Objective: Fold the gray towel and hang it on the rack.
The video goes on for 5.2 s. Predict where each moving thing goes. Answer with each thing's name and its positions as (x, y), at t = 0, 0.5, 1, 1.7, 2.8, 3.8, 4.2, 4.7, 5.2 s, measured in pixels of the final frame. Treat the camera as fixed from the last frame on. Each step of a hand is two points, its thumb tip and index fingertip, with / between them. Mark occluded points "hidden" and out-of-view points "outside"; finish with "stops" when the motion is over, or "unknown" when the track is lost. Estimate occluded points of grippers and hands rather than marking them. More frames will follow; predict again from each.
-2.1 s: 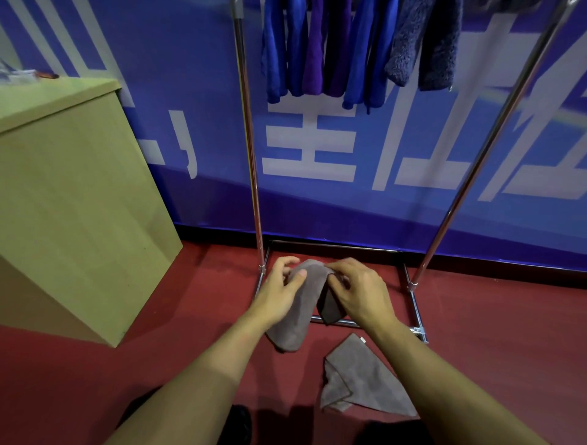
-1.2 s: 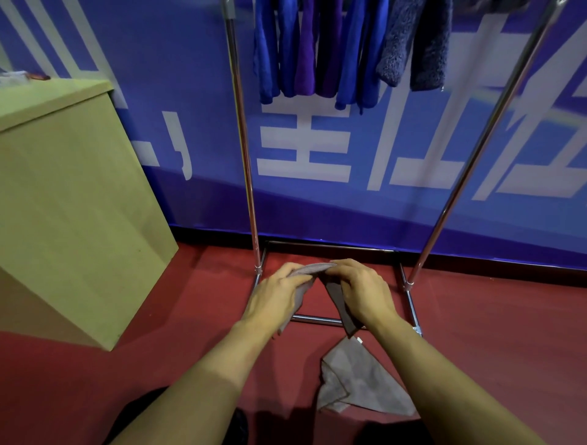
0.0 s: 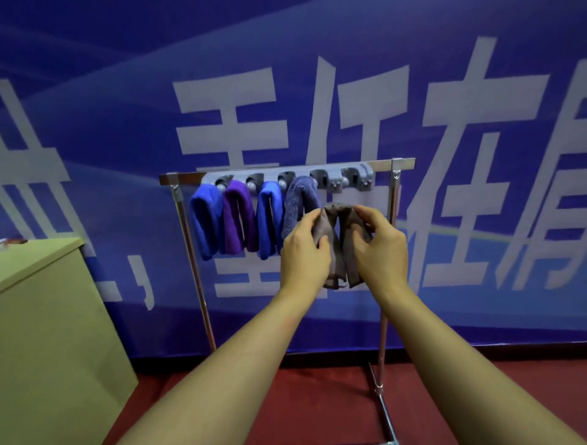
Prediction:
gray towel: (338, 240) (341, 182) (338, 198) (338, 207) (337, 223) stops
gray towel: outside outside outside outside outside outside outside (293, 426) (243, 417)
left hand: (321, 234)/(317, 205) (326, 189)/(331, 169) (330, 209)/(333, 184) (325, 222)/(324, 202) (273, 400)/(275, 379) outside outside (270, 429)/(273, 429) (236, 411)/(239, 419)
right hand: (358, 224)/(356, 207) (358, 188)/(353, 174) (353, 202)/(340, 183) (351, 215)/(349, 195) (302, 399)/(297, 381) outside outside (300, 421)/(300, 408) (257, 384)/(251, 387)

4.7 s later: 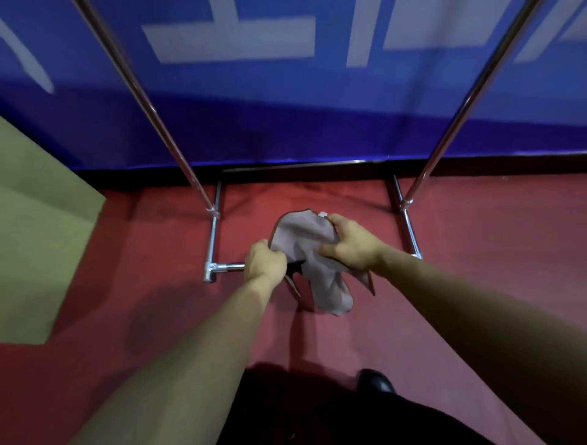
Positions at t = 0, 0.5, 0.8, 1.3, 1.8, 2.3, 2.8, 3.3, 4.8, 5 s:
gray towel: (314, 257) (237, 257) (183, 274) (276, 239) (284, 274) (272, 248) (274, 236) (290, 247) (288, 242) (291, 239)
left hand: (276, 254)/(280, 254) (216, 243)/(225, 252) (221, 230)/(254, 287) (224, 254)/(235, 245) (187, 231)/(189, 219) (183, 225)/(178, 203) (170, 207)/(164, 196) (200, 233)/(187, 200) (200, 226)/(165, 168) (200, 225)/(146, 179)
right hand: (322, 248)/(320, 232) (246, 202)/(233, 210) (240, 160)/(214, 162) (320, 165)/(301, 159) (362, 182)/(353, 204) (362, 191)/(387, 168) (394, 166)/(389, 167) (394, 181)/(391, 167) (395, 199)/(419, 138) (393, 198)/(435, 148)

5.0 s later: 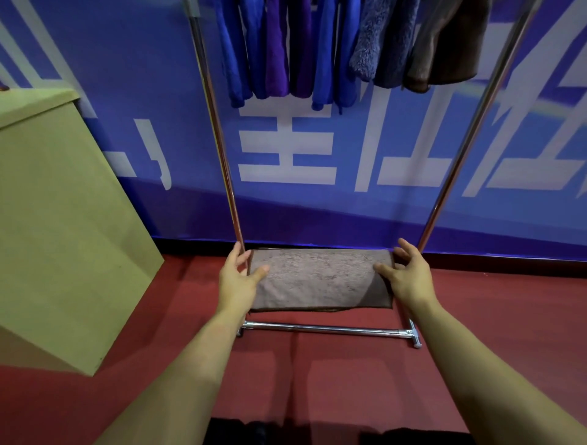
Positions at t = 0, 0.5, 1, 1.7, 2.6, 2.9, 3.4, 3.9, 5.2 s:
gray towel: (321, 279) (321, 286) (315, 282) (321, 280) (323, 287) (324, 296) (306, 320) (313, 301) (315, 292)
left hand: (268, 271)/(242, 243) (267, 280)/(267, 273) (259, 291)/(266, 275) (257, 277)/(255, 273) (288, 277)/(261, 282) (293, 277)/(270, 262) (324, 305)/(321, 267) (313, 267)/(293, 246) (310, 264)/(310, 254)
right hand: (376, 265)/(399, 240) (373, 271)/(376, 274) (374, 285)/(366, 264) (391, 248)/(381, 267) (362, 281)/(379, 272) (358, 306)/(367, 299) (311, 321)/(307, 294) (312, 290)/(312, 282) (324, 268)/(323, 258)

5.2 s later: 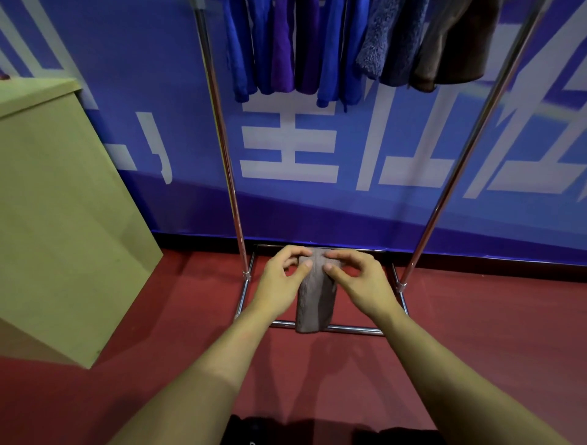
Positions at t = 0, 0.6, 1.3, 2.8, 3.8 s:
gray towel: (316, 290) (318, 288) (313, 280) outside (523, 7)
left hand: (312, 261)/(312, 252) (313, 260)/(310, 242) (305, 253)/(309, 255) outside outside
right hand: (325, 266)/(325, 256) (321, 265)/(329, 241) (322, 256)/(318, 246) outside outside

